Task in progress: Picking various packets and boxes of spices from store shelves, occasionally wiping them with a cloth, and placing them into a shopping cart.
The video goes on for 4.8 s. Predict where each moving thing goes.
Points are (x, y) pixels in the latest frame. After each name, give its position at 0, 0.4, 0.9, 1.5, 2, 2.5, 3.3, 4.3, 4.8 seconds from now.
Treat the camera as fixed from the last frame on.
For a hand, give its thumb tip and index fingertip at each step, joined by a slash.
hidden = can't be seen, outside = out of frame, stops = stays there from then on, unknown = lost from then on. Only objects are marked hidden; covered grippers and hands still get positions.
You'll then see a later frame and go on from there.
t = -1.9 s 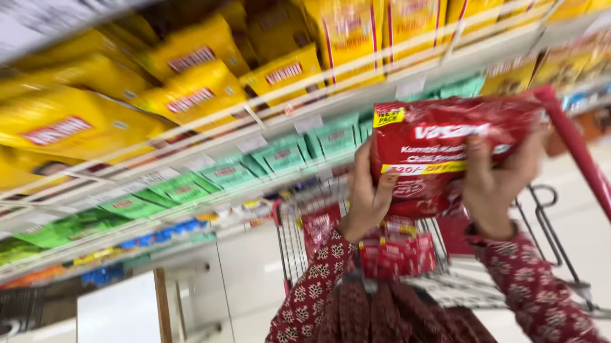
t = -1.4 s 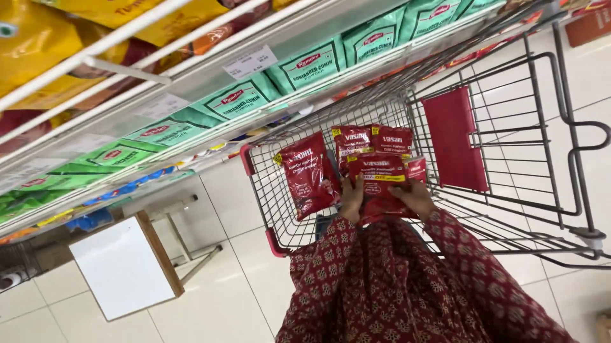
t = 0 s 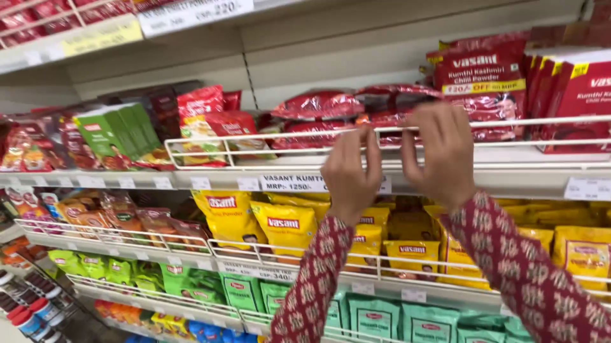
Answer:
glossy red chilli powder pouch: (398, 96) (383, 85) (386, 88) (381, 78) (382, 89) (399, 92) (396, 87) stops
left hand: (372, 136)/(369, 130) (366, 92)/(364, 72) (368, 132)/(381, 76) (359, 120)/(372, 88) (383, 123)/(377, 80) (414, 99)/(391, 69) outside outside outside
right hand: (406, 133)/(407, 125) (405, 93)/(400, 76) (403, 127)/(390, 79) (405, 143)/(390, 77) (400, 144)/(390, 83) (431, 95)/(432, 67) outside outside outside

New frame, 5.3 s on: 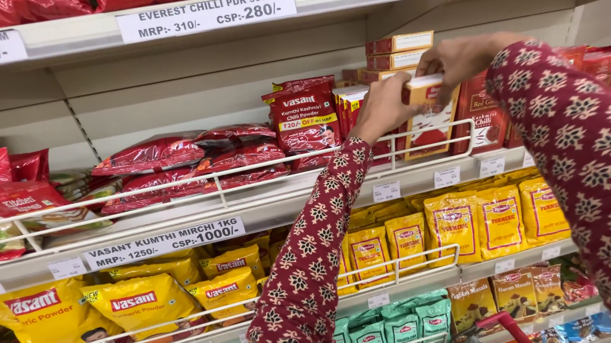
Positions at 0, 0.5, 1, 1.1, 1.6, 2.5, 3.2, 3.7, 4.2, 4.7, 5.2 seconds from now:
orange and white spice box: (430, 114) (444, 49) (466, 224) (448, 279) outside (409, 332) stops
left hand: (424, 109)/(410, 79) (445, 79)/(393, 18) (463, 269)/(429, 226) (450, 328)/(418, 281) outside outside outside outside outside outside outside
right hand: (440, 109)/(424, 76) (435, 65)/(439, 28) (478, 214)/(495, 181) (457, 292)/(470, 259) outside outside outside outside outside outside outside

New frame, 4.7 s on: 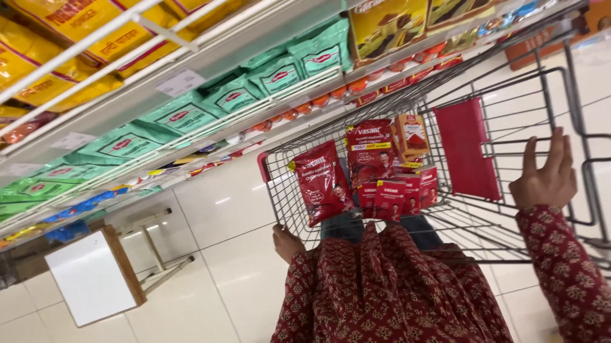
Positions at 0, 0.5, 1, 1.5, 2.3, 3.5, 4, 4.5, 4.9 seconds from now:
metal shopping cart with red trim: (430, 171) (428, 173) (442, 179) stops
small Red Gold Kashmiri chilli box: hidden hidden hidden hidden hidden hidden hidden (404, 138) (405, 179)
left hand: (284, 226)/(282, 227) (277, 228)/(273, 228) (350, 182)/(336, 161) unknown
right hand: (543, 168)/(534, 144) (516, 182)/(518, 153) (431, 171)/(441, 137) unknown

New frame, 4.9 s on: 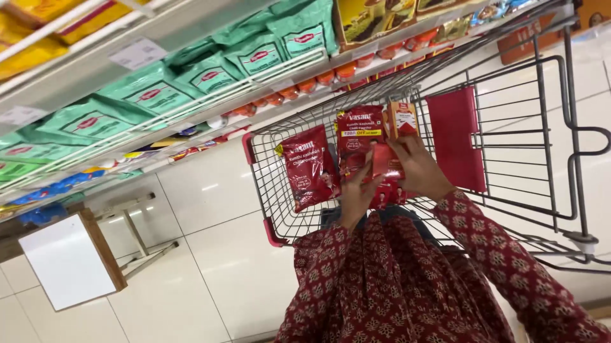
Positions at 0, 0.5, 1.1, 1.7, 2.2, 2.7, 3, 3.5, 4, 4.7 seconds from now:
small Red Gold Kashmiri chilli box: (387, 164) (401, 106) (444, 86) stops
large Red Gold Kashmiri chilli box: hidden hidden hidden hidden hidden hidden hidden (410, 148) (387, 152) hidden
left hand: (381, 177)/(370, 160) (387, 122)/(385, 108) (418, 116)/(421, 93) unknown
right hand: (398, 179)/(388, 139) (409, 118)/(405, 88) (441, 92)/(453, 78) unknown

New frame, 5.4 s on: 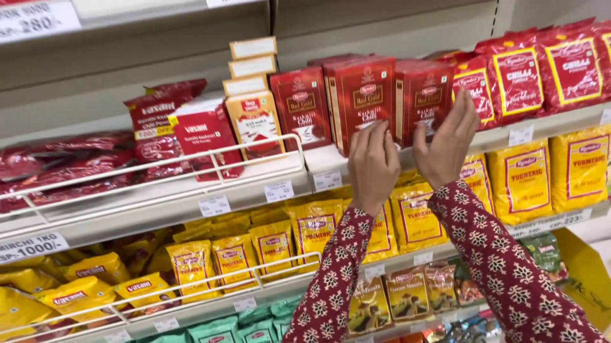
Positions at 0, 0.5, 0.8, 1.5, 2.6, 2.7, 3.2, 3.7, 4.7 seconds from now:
small Red Gold Kashmiri chilli box: (425, 103) (450, 118) (434, 252) outside hidden hidden hidden hidden hidden
large Red Gold Kashmiri chilli box: (365, 103) (365, 103) (365, 103) (365, 103) (365, 103) (365, 103) (359, 97) (401, 307) hidden
left hand: (387, 136)/(385, 122) (420, 151)/(409, 134) (412, 282)/(401, 260) outside (376, 137)/(347, 109) (361, 125)/(315, 99) (349, 125)/(317, 103) (385, 332)/(363, 305) (384, 332)/(369, 309)
right hand: (423, 122)/(459, 91) (437, 135)/(490, 103) (428, 271)/(462, 243) outside (397, 134)/(411, 103) (387, 130)/(399, 98) (379, 128)/(411, 94) (409, 332)/(426, 303) (383, 327)/(390, 303)

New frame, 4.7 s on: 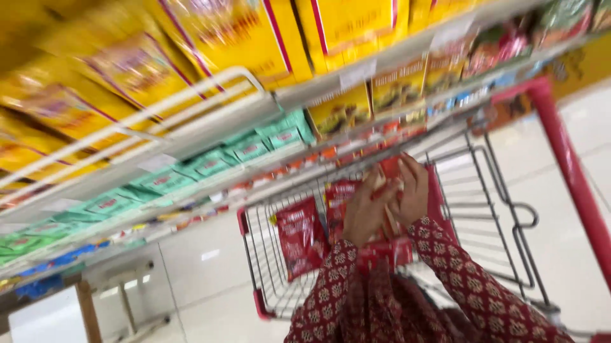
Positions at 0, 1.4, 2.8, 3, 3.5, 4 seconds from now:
left hand: (391, 187)/(375, 163) (503, 68)/outside (451, 136)/(473, 120) (483, 4)/outside outside unknown
right hand: (390, 183)/(402, 159) (549, 55)/outside (450, 127)/(474, 117) outside unknown

